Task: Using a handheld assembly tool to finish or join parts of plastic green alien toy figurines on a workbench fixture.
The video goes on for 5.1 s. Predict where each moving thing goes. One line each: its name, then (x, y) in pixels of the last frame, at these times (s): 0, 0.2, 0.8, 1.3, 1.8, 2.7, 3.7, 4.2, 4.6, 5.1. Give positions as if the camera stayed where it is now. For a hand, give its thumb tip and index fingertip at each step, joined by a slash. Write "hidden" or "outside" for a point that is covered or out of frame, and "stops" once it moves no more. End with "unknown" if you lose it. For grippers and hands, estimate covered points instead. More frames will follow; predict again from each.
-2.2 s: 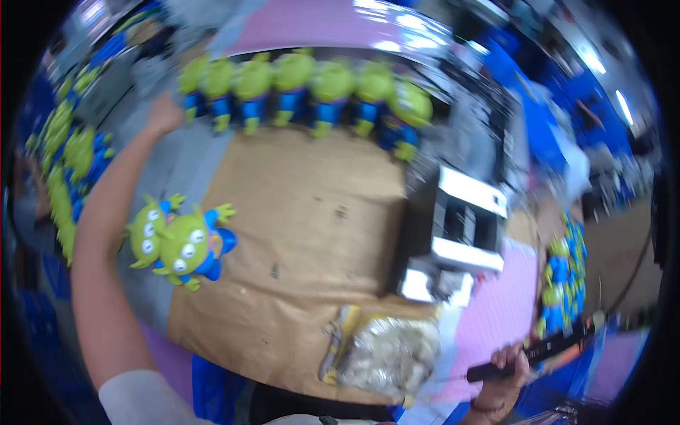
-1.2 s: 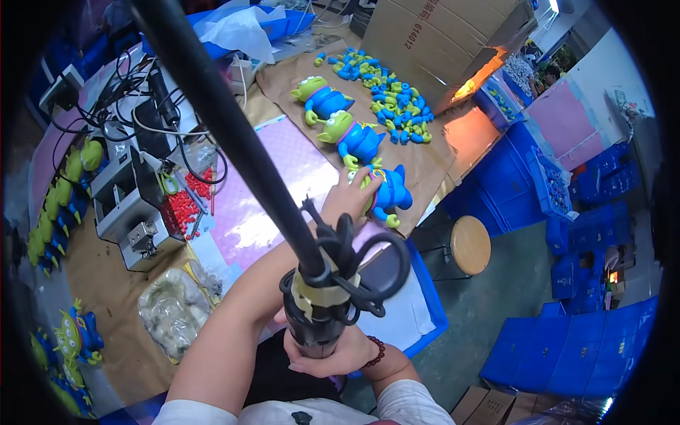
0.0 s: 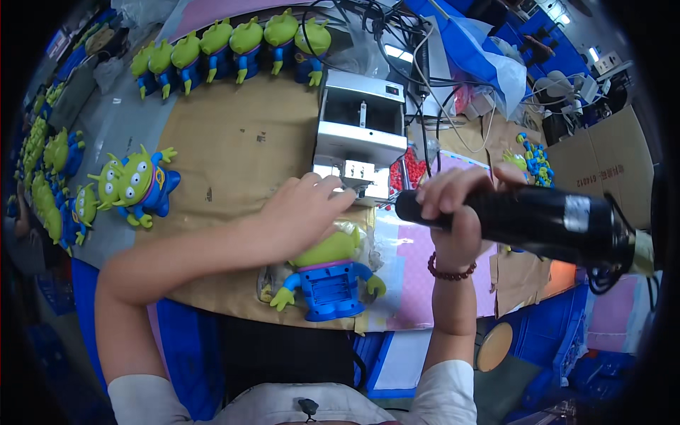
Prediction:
black electric screwdriver: (521, 220) (471, 137) (459, 185) (421, 285) (383, 304) (419, 130) (307, 292) (308, 286) (434, 111) (434, 298)
green and blue alien figurine: (326, 272) (319, 269) (325, 262) (328, 263) (327, 265) (321, 264) (318, 264) (314, 262) (326, 264) (328, 262)
left hand: (338, 249)/(344, 205) (324, 330)/(348, 308) (331, 297)/(349, 289) (339, 295)/(350, 285) (341, 298)/(346, 285) (296, 292)/(285, 256) (293, 287)/(292, 262) (294, 288)/(279, 255) (318, 305)/(283, 262) (315, 301)/(287, 264)
right hand: (449, 210)/(501, 160) (382, 146)/(417, 105) (402, 198)/(431, 133) (363, 293)/(408, 232) (336, 312)/(363, 271) (378, 131)/(410, 79) (300, 317)/(289, 275) (283, 298)/(302, 255) (380, 111)/(413, 73) (381, 314)/(450, 216)

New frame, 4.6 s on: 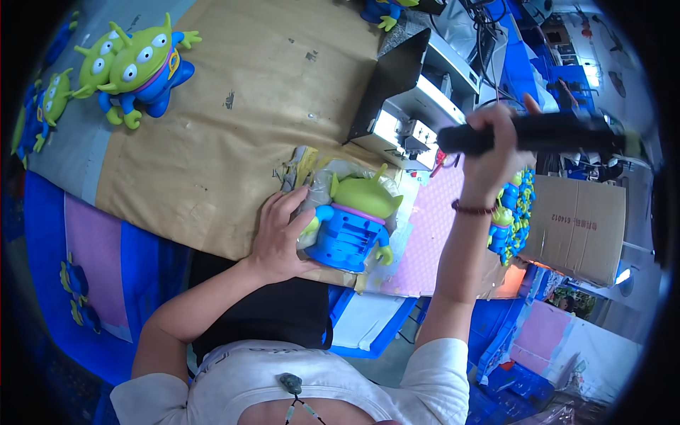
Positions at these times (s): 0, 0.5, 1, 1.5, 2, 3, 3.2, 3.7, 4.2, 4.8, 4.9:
black electric screwdriver: (531, 134) (515, 284) (471, 330) (460, 336) (466, 329) (498, 315) (459, 344) (429, 345) (445, 320) (512, 290) (507, 279)
green and blue alien figurine: (353, 220) (355, 221) (354, 221) (354, 222) (353, 221) (353, 221) (352, 221) (351, 222) (352, 221) (237, 34) outside
left hand: (326, 262)/(314, 209) (323, 257)/(316, 212) (324, 255)/(316, 213) (323, 255)/(317, 215) (324, 254)/(317, 212) (328, 257)/(322, 213) (330, 257)/(324, 212) (330, 261)/(320, 216) (326, 246)/(310, 209) (173, 70)/(207, 62) (113, 5)/outside
right hand: (495, 108)/(523, 92) (482, 292)/(529, 222) (403, 326)/(466, 291) (393, 320)/(458, 300) (403, 313)/(463, 294) (440, 320)/(518, 240) (389, 329)/(477, 286) (347, 317)/(414, 309) (368, 309)/(432, 276) (507, 288)/(519, 265) (503, 278)/(512, 258)

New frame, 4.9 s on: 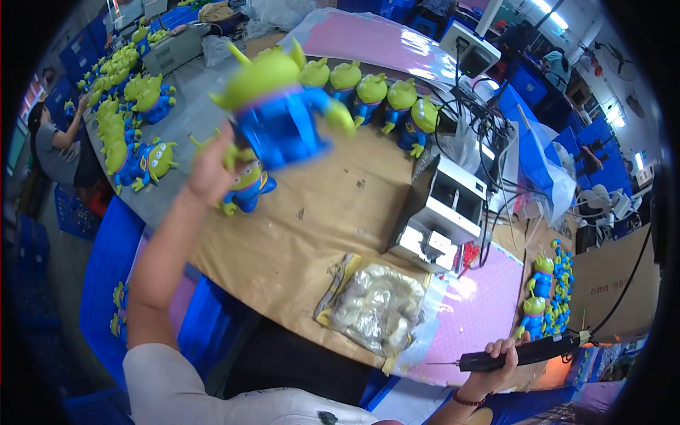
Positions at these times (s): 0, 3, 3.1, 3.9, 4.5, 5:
black electric screwdriver: (521, 353) (538, 252) (514, 214) (515, 232) (511, 230) (507, 230)
green and blue alien figurine: (274, 108) (251, 69) stops
green and blue alien figurine: (532, 318) (378, 313) stops
left hand: (225, 127)/(247, 123) (339, 351)/(352, 348) (342, 353)/(358, 348) (372, 340)/(404, 325) (373, 334)/(404, 324) (374, 334)/(403, 325)
right hand: (515, 352)/(526, 333) (489, 240)/(518, 220) (469, 214)/(491, 194) (475, 225)/(502, 203) (470, 224)/(495, 203) (468, 223)/(494, 202)

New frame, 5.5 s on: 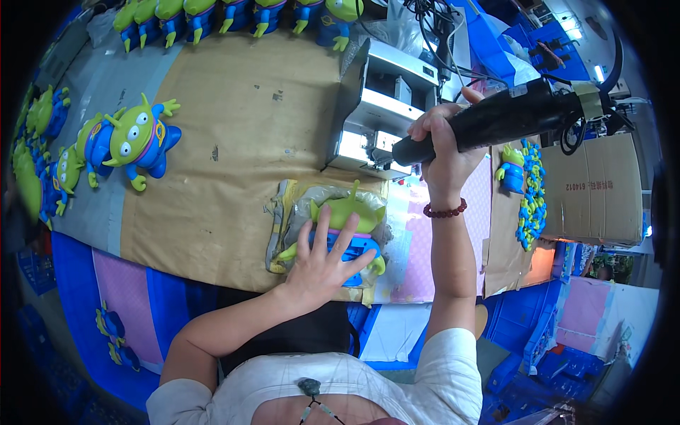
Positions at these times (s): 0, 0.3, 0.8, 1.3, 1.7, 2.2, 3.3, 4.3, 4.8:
black electric screwdriver: (487, 123) (466, 129) (490, 133) (512, 172) (533, 236) (531, 272) (511, 296) (456, 288) (519, 203)
left hand: (343, 266)/(373, 252) (343, 267)/(374, 253) (342, 266)/(374, 252) (355, 258)/(362, 223) (366, 233)/(361, 225) (366, 248)/(363, 241) (368, 271)/(378, 237) (340, 256)/(354, 227) (336, 288)/(325, 229)
right hand: (430, 118)/(461, 88) (411, 131)/(442, 96) (429, 125)/(462, 95) (472, 164)/(504, 117) (507, 241)/(543, 161) (489, 296)/(539, 198) (448, 308)/(516, 234) (379, 277)/(420, 248) (471, 190)/(520, 140)

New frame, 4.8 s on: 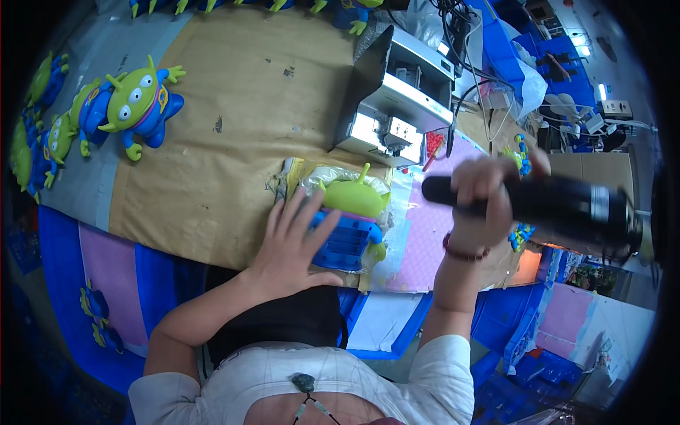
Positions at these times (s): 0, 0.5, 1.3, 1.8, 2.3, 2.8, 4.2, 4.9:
black electric screwdriver: (533, 202) (495, 119) (426, 269) (448, 243) (479, 86) (497, 295) (475, 84) (457, 311)
left hand: (336, 274)/(331, 212) (309, 240)/(300, 203) (312, 244)/(310, 212) (323, 267)/(303, 209) (319, 259)/(311, 217) (318, 257)/(308, 214) (313, 257)/(308, 217) (323, 259)/(311, 215)
right hand: (491, 184)/(538, 143) (462, 109)/(481, 79) (351, 261)/(405, 220) (378, 256)/(430, 198) (444, 88)/(459, 64) (430, 295)/(490, 233) (445, 81)/(459, 61) (371, 316)/(438, 238)

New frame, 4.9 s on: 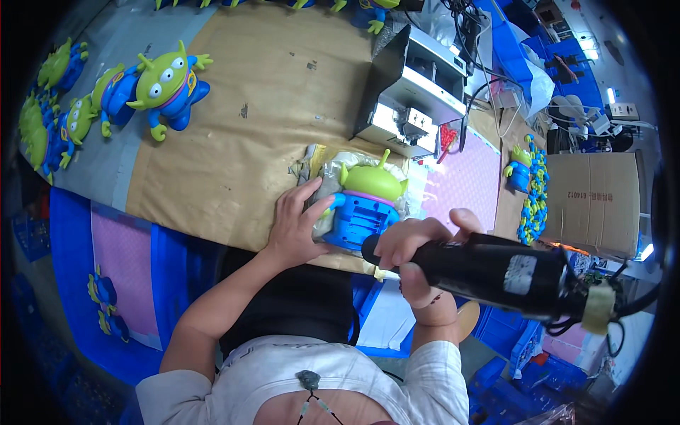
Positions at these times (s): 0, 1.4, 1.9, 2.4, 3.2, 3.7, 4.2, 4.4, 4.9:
black electric screwdriver: (478, 272) (530, 248) (514, 209) (503, 188) (542, 286) (537, 280) (557, 280) (563, 252) (493, 84)
green and blue alien figurine: (364, 206) (283, 194) outside outside outside stops
green and blue alien figurine: (518, 170) (518, 170) (518, 170) (518, 170) (518, 170) (514, 167) (422, 192) (364, 185) (365, 207)
left hand: (341, 243)/(332, 197) (240, 166)/(282, 166) (96, 13)/(92, 23) (139, 14)/(131, 14) (516, 196)/(522, 197) (510, 191)/(516, 198) (424, 236)/(441, 191) (371, 235)/(358, 194) (348, 254)/(370, 247)
right hand: (397, 279)/(458, 204) (524, 249)/(533, 219) (512, 201)/(510, 189) (522, 197)/(516, 199) (520, 296)/(529, 267) (518, 285)/(528, 262) (551, 290)/(569, 251) (545, 240)/(576, 214) (456, 83)/(474, 64)

